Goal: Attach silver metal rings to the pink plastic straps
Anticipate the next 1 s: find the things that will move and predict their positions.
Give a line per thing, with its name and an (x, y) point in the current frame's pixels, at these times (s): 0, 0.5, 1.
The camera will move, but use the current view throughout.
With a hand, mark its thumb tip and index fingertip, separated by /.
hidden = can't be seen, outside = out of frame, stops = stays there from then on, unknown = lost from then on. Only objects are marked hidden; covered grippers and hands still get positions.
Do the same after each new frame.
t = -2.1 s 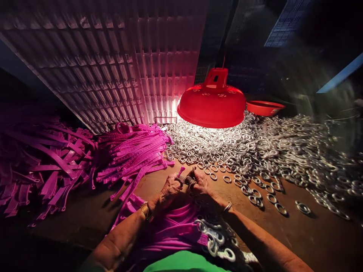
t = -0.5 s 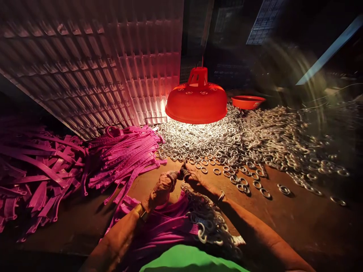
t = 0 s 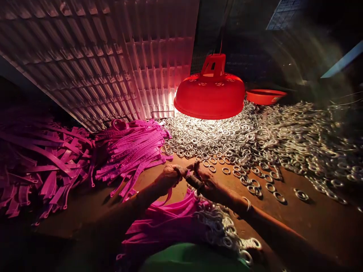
pink plastic strap: (168, 196) (191, 233) (190, 230)
silver metal ring: (190, 169) (207, 228) hidden
left hand: (190, 172)/(185, 179) (205, 234)/(200, 250) (209, 227)/(196, 244)
right hand: (191, 179)/(190, 179) (200, 244)/(199, 232) (202, 247)/(199, 240)

